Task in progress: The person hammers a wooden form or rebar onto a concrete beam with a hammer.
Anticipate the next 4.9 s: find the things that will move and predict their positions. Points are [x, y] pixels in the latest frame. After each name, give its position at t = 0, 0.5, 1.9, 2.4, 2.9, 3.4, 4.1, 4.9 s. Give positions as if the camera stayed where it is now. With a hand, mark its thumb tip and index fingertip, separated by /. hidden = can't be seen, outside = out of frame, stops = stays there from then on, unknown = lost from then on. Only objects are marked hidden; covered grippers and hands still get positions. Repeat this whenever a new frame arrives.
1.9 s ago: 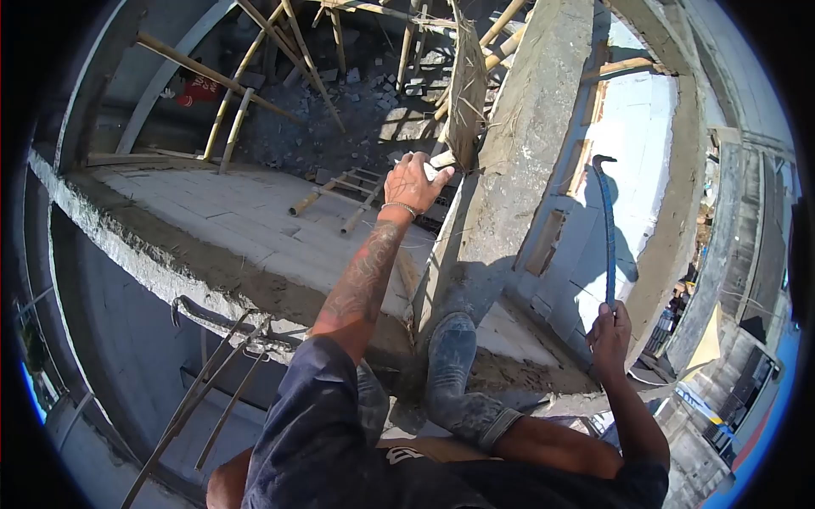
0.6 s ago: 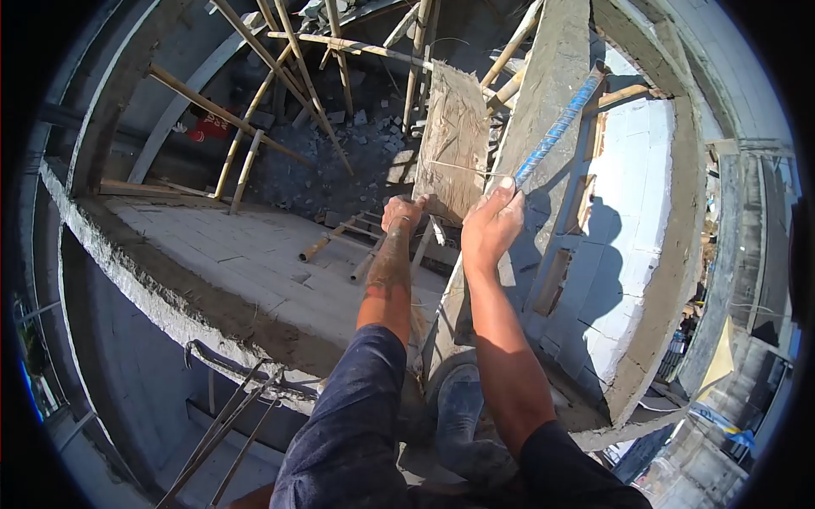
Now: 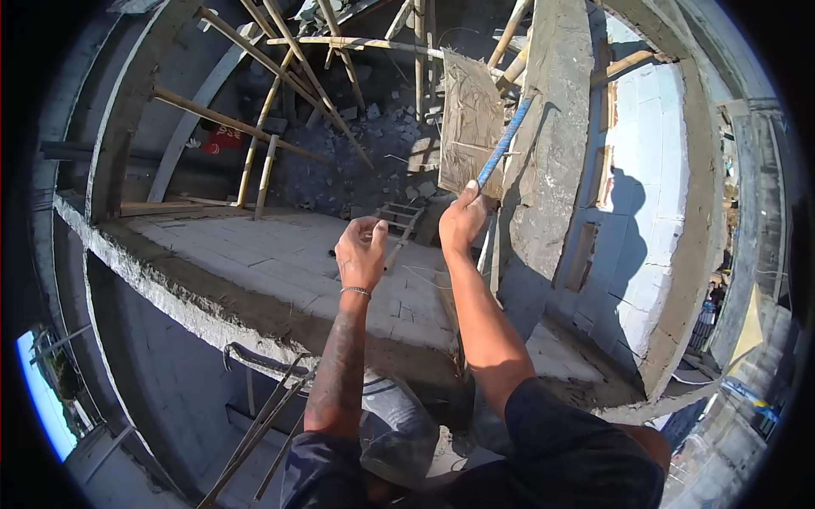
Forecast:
blue rebar crowbar: [502, 146] [474, 205] [441, 172] [586, 118] [575, 120] [575, 122] [579, 117] [580, 114]
plywood formwork board: [470, 125] [472, 129] [459, 186] [459, 186] [467, 186] [468, 203] [468, 207] [450, 196]
left hand: [380, 220]/[370, 222] [413, 299]/[396, 285] [433, 295]/[423, 284] [438, 239]/[425, 218] [436, 210]/[434, 206] [437, 215]/[430, 214] [438, 229]/[437, 229] [501, 187]/[487, 195]
right hand: [472, 184]/[464, 198] [455, 222]/[441, 236] [435, 209]/[426, 227] [573, 157]/[580, 169] stops

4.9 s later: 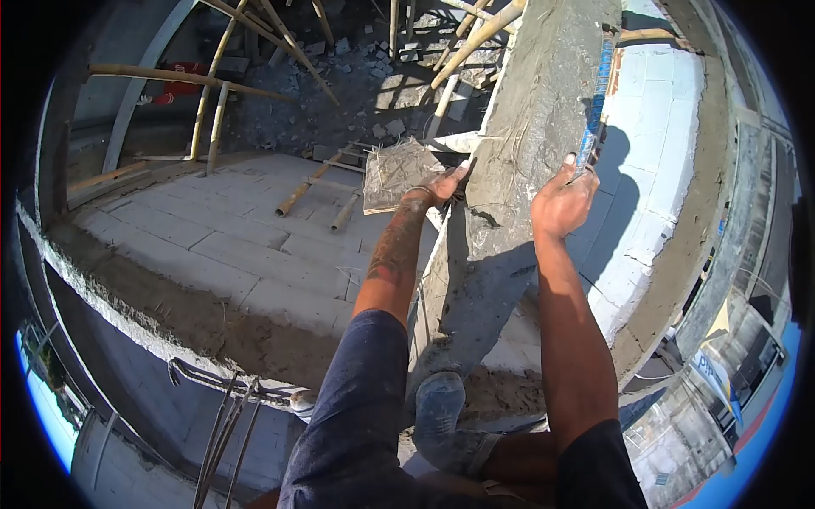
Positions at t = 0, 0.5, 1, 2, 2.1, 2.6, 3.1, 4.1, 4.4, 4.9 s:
blue rebar crowbar: [596, 102] [595, 102] [592, 107] [596, 109] [592, 113] [602, 154] [553, 415] [443, 136] [447, 132] [451, 144]
claw hammer: hidden hidden hidden hidden hidden hidden hidden [595, 381] [584, 332] [582, 329]
plywood formwork board: [401, 174] [412, 179] [382, 201] [424, 149] [437, 141] [417, 148] stops
left hand: [467, 169]/[450, 172] [385, 191]/[383, 209] [387, 220]/[392, 232] [448, 168]/[456, 156] [449, 167]/[458, 152] [466, 261]/[445, 218] [577, 438]/[577, 435] [470, 139]/[471, 149] [470, 141]/[472, 150] [472, 149]/[471, 160]
right hand: [570, 161]/[582, 168] [568, 156]/[580, 165] [568, 157]/[581, 167] [568, 159]/[579, 168] [568, 162]/[579, 171] [602, 228]/[601, 234] [553, 432]/[567, 415] [571, 395]/[569, 393] [561, 361]/[561, 357] [555, 354]/[555, 350]

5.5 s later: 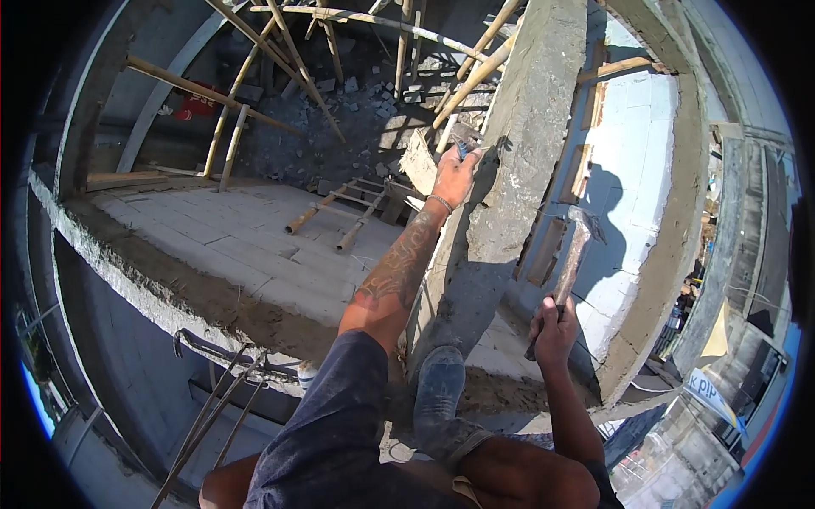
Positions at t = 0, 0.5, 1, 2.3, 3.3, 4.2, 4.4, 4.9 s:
blue rebar crowbar: [460, 149] [461, 148] [472, 159] [347, 215] [445, 146] [498, 156] [492, 160] [489, 164]
claw hammer: [568, 274] [564, 269] [631, 207] [638, 261] [555, 132] [560, 168] [618, 167] [526, 172]
left hand: [476, 152]/[474, 159] [475, 154]/[471, 166] [483, 164]/[481, 160] [341, 190]/[348, 199] [463, 143]/[460, 161] [501, 162]/[497, 160] [496, 164]/[495, 160] [496, 170]/[492, 165]
right hand: [548, 299]/[546, 301] [546, 297]/[543, 298] [591, 268]/[573, 265] [617, 285]/[599, 298] [540, 145]/[556, 158] [587, 194]/[583, 203] [598, 188]/[582, 208] [535, 197]/[548, 200]

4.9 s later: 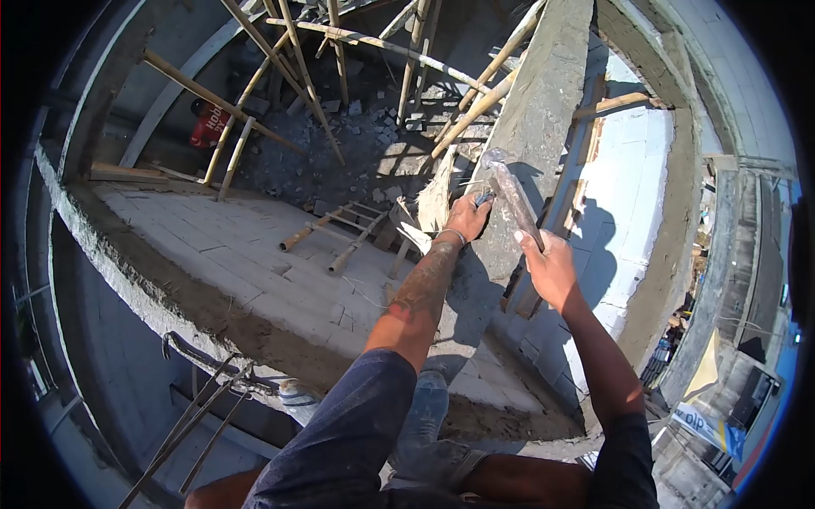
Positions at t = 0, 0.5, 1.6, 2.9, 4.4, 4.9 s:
blue rebar crowbar: [483, 197] [449, 184] [381, 236] [278, 300] [400, 252] [396, 266]
claw hammer: [517, 206] [547, 133] [546, 132] [547, 199] [531, 181] [532, 178]
plywood formwork board: [436, 197] hidden [405, 205] [361, 261] [370, 215] [379, 212]
left hand: [489, 203]/[486, 198] [454, 175]/[451, 182] [425, 242]/[429, 231] [278, 265]/[291, 260] [420, 245]/[416, 248] [419, 260]/[414, 267]
right hand: [524, 231]/[536, 234] [533, 148]/[553, 162] [534, 148]/[552, 163] [538, 218]/[546, 234] [516, 196]/[536, 204] [517, 199]/[537, 203]

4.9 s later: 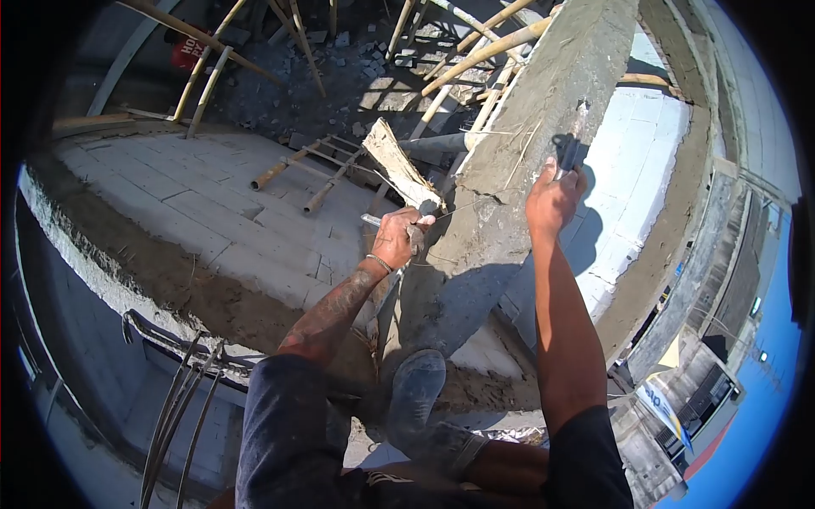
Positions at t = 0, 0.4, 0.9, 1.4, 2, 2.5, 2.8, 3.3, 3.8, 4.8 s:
blue rebar crowbar: [395, 224] [402, 217] [350, 238] [340, 152] [426, 174] [466, 185] [392, 178] [427, 224] [356, 232] [322, 240]
claw hammer: [570, 145] [569, 147] [570, 147] [570, 146] [569, 141] [571, 143] [571, 143] [604, 282] [557, 329] [442, 196]
plywood formwork board: [401, 165] [398, 152] [435, 188] stops
left hand: [424, 219]/[416, 226] [410, 200]/[410, 194] [401, 214]/[391, 206] [341, 99]/[363, 142] [438, 169]/[438, 171] [480, 185]/[477, 178] [455, 179]/[451, 179] [453, 216]/[434, 229] [339, 190]/[346, 207] [339, 201]/[353, 202]
right hand: [550, 165]/[570, 173] [549, 165]/[569, 171] [549, 159]/[569, 173] [548, 161]/[569, 172] [549, 161]/[573, 169] [551, 162]/[568, 173] [554, 170]/[571, 179] [591, 318]/[597, 320] [543, 345]/[541, 351] [423, 228]/[430, 232]

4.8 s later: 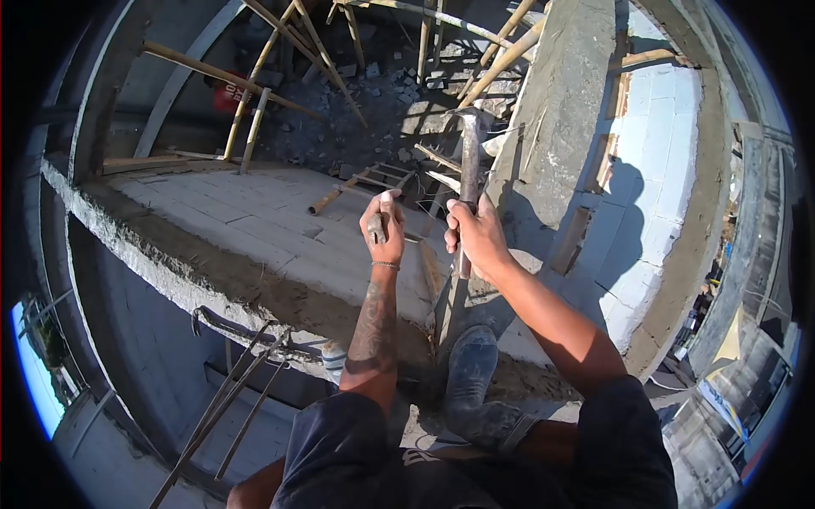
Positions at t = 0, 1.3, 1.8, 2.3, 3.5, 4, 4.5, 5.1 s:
blue rebar crowbar: [377, 228] [207, 505] outside [175, 437] [182, 435] [185, 437] [183, 441] [176, 434]
claw hammer: [469, 178] [436, 206] [443, 207] [410, 198] [407, 239] [420, 240] [353, 233] [221, 211]
plywood formwork board: [438, 162] [417, 178] [414, 182] [412, 161] [396, 189] [421, 165] [394, 160] [268, 205]
left hand: [387, 194]/[400, 196] [180, 474]/[224, 474] outside [137, 462]/[157, 467] [142, 468]/[158, 461] [143, 469]/[161, 463] [140, 470]/[158, 464] [147, 474]/[163, 462]
right hand: [457, 205]/[464, 210] [451, 188]/[455, 199] [457, 186]/[464, 203] [423, 183]/[422, 188] [410, 218]/[411, 227] [415, 221]/[419, 230] [331, 234]/[328, 241] [215, 250]/[227, 259]

